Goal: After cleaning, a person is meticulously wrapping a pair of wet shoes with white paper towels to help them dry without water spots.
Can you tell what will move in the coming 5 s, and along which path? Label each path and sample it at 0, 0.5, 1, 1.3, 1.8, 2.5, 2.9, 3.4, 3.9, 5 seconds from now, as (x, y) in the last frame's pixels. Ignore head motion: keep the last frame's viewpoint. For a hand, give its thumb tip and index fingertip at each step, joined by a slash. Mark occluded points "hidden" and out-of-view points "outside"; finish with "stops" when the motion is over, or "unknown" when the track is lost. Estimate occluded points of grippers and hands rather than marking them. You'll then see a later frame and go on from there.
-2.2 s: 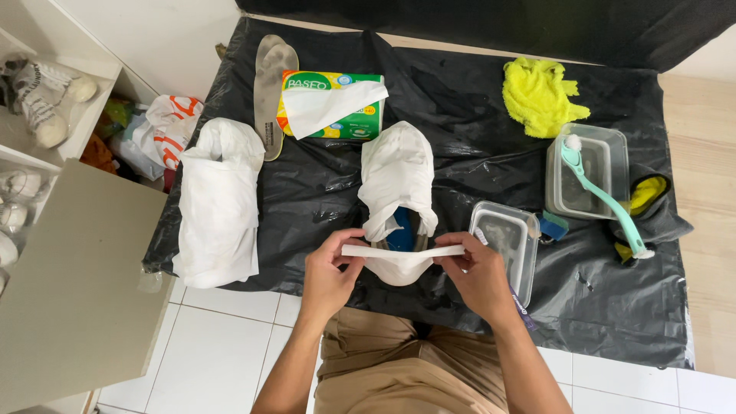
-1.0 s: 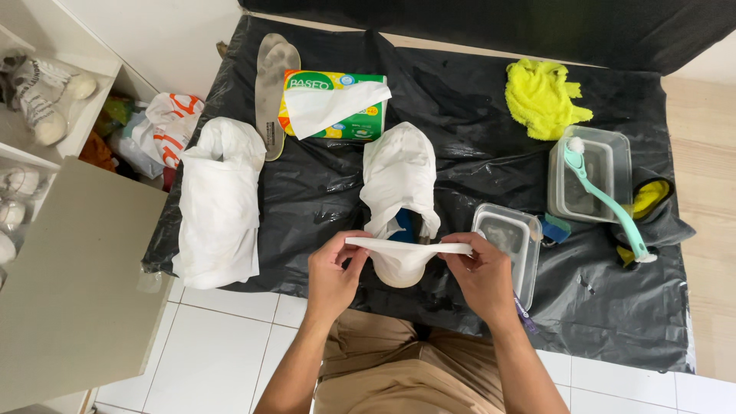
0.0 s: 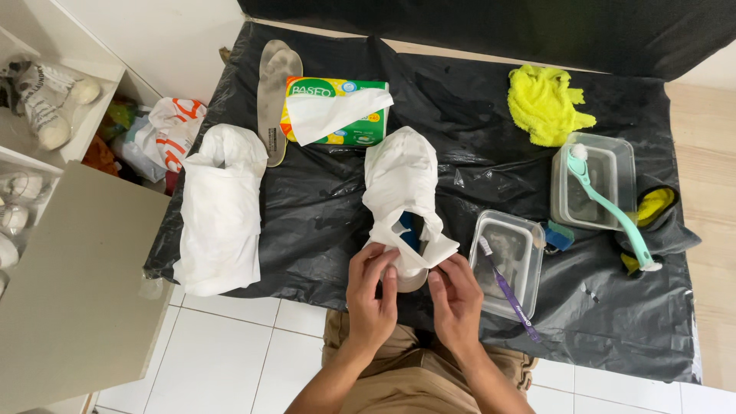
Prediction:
white paper towel sheet: (408, 258) (404, 256) (407, 261) (406, 259) (421, 254) (412, 266) (398, 251) (396, 237) (404, 252) hidden
white paper towel sheet: (331, 113) (331, 113) (331, 113) (331, 113) (331, 113) (331, 113) (331, 113) (331, 113) (331, 113) (405, 254)
left hand: (390, 276)/(396, 257) (409, 263)/(403, 260) (402, 266)/(402, 265) (409, 266)/(400, 259) (421, 279)/(398, 258) (396, 247)/(375, 202) (380, 230)/(382, 192) (372, 238)/(376, 190) (347, 190)/(329, 147) (403, 260)/(396, 250)
right hand: (436, 279)/(429, 266) (415, 253)/(422, 255) (399, 279)/(413, 270) (400, 282)/(414, 267) (456, 257)/(454, 244) (423, 249)/(444, 200) (419, 260)/(430, 209) (387, 247)/(411, 205) (493, 255)/(492, 214) (468, 246)/(471, 231)

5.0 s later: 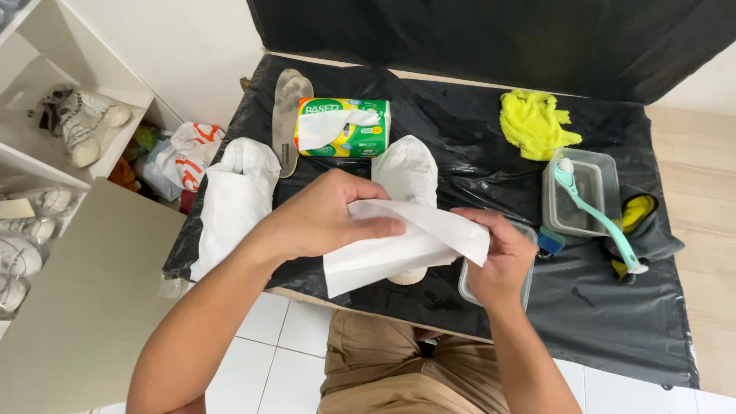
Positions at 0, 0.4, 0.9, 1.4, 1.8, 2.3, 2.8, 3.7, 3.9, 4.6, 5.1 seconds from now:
white paper towel sheet: (403, 241) (402, 274) (409, 216) (407, 210) (410, 203) (411, 187) (409, 185) (409, 189) (406, 189) (408, 195) (408, 196)
left hand: (399, 235)/(394, 231) (373, 246)/(377, 237) (375, 185)/(362, 166) (373, 185)/(360, 160) (406, 226)/(403, 184) (399, 214)/(394, 182) (392, 214)/(385, 195) (389, 214)/(374, 176) (400, 217)/(390, 183) (396, 225)/(382, 189) (384, 204)/(370, 186)
right hand: (459, 235)/(461, 221) (447, 258)/(443, 259) (449, 202)/(457, 193) (458, 195)/(477, 176) (414, 229)/(424, 190) (417, 218)/(431, 191) (430, 218)/(432, 188) (416, 222)/(431, 167) (422, 219)/(410, 177) (431, 221)/(423, 180) (446, 194)/(443, 171)

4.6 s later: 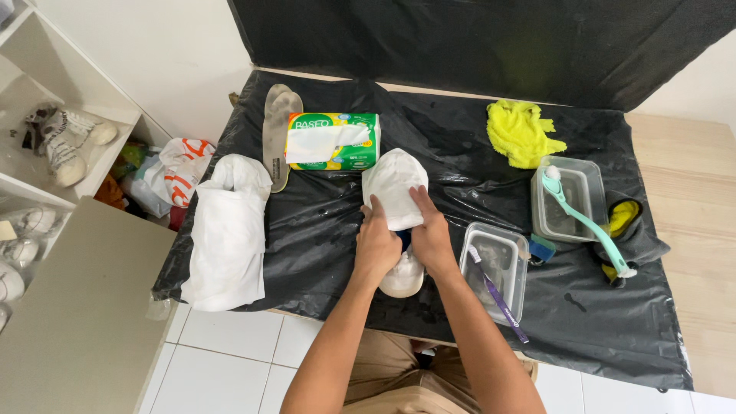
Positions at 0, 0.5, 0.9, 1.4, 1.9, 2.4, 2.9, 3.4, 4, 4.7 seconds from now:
white paper towel sheet: (321, 141) (321, 141) (321, 141) (337, 135) (417, 188) (405, 256) (409, 239) (413, 232) (403, 219) (400, 224)
left hand: (388, 239)/(373, 203) (376, 217)/(361, 200) (375, 220)/(370, 201) (350, 145)/(341, 131) (414, 175)/(422, 174) (371, 203)/(367, 174) (365, 246)/(341, 211) (420, 244)/(402, 236) (430, 238)/(421, 247) (414, 246)/(420, 250)
right hand: (423, 233)/(413, 193) (437, 207)/(433, 184) (443, 211)/(423, 191) (535, 235)/(507, 193) (437, 247)/(488, 186) (445, 247)/(442, 251) (446, 247)/(444, 254) (450, 235)/(442, 239) (435, 235)/(428, 230) (405, 191)/(420, 183)

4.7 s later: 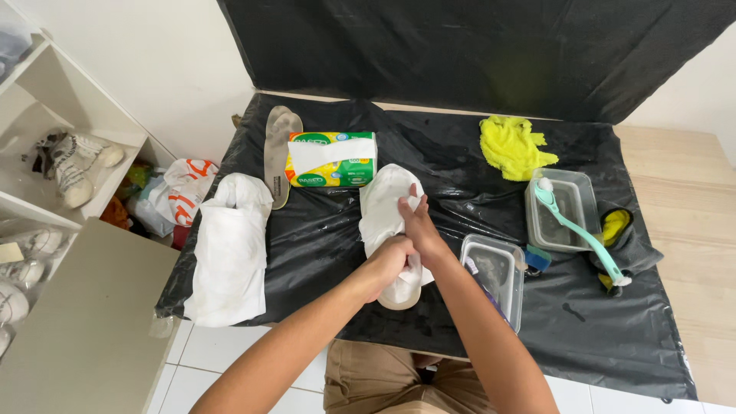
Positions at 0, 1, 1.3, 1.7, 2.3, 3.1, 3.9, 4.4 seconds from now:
white paper towel sheet: (398, 236) (407, 255) (403, 250) (394, 241) (391, 232) (392, 235) hidden hidden
white paper towel sheet: (328, 152) (328, 152) (328, 152) (328, 152) (328, 152) (343, 147) (383, 264) (391, 245)
left hand: (413, 257)/(418, 261) (424, 246)/(422, 256) (403, 237)/(408, 252) (382, 276)/(383, 266) (405, 282)/(395, 287) (344, 148)/(342, 145) (337, 248)/(345, 244) (348, 252)/(351, 248)
right hand: (401, 203)/(416, 195) (442, 239)/(427, 213) (408, 257)/(432, 210) (399, 262)/(426, 202) (409, 256)/(416, 199) (439, 243)/(452, 210) (438, 204)/(428, 196) (413, 206)/(407, 172)

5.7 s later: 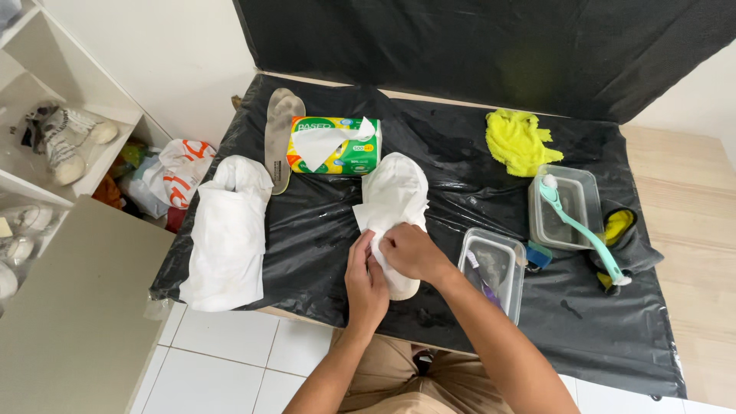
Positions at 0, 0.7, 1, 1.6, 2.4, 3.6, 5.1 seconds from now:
white paper towel sheet: (385, 230) (389, 233) (392, 240) (399, 236) (395, 236) (395, 241) hidden
white paper towel sheet: (324, 143) (324, 143) (324, 143) (324, 143) (324, 143) (324, 143) (372, 260)
left hand: (370, 265)/(373, 237) (369, 266)/(372, 238) (375, 246)/(363, 223) (385, 239)/(371, 204) (409, 296)/(369, 245) (353, 249)/(378, 216) (364, 203)/(376, 190)
right hand: (389, 249)/(395, 265) (381, 252)/(398, 270) (426, 238)/(431, 195) (411, 238)/(404, 196) (384, 271)/(371, 240) (422, 253)/(409, 221) (427, 245)/(429, 218)

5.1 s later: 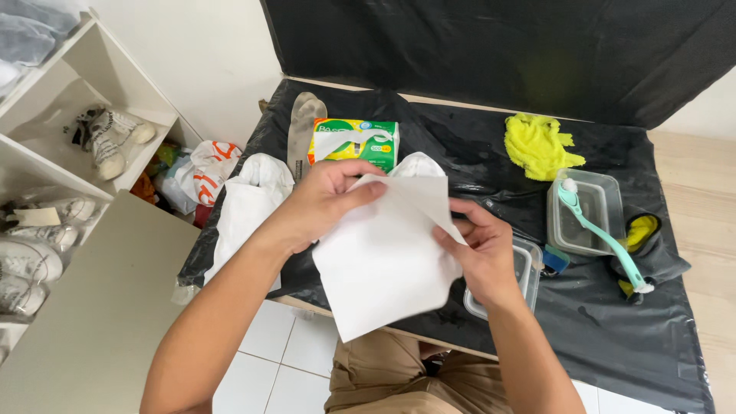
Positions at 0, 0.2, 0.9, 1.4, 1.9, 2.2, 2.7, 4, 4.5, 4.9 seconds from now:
white paper towel sheet: (385, 253) (415, 250) (412, 267) (423, 304) (413, 266) (411, 265) (412, 258) (406, 255) (410, 254) (413, 252)
left hand: (378, 195)/(390, 183) (341, 199)/(367, 210) (366, 275)/(370, 252) (373, 316)/(378, 312) (376, 270)/(376, 262) (372, 273)/(380, 265) (377, 264)/(382, 244) (423, 275)/(391, 253) (431, 258)/(397, 241) (432, 261)/(389, 241)
right hand: (439, 239)/(441, 213) (469, 248)/(465, 216) (473, 282)/(468, 259) (473, 324)/(470, 320) (452, 276)/(454, 259) (456, 266)/(451, 259) (452, 258)/(451, 249) (444, 264)/(440, 256) (441, 260)/(431, 249) (421, 275)/(417, 266)

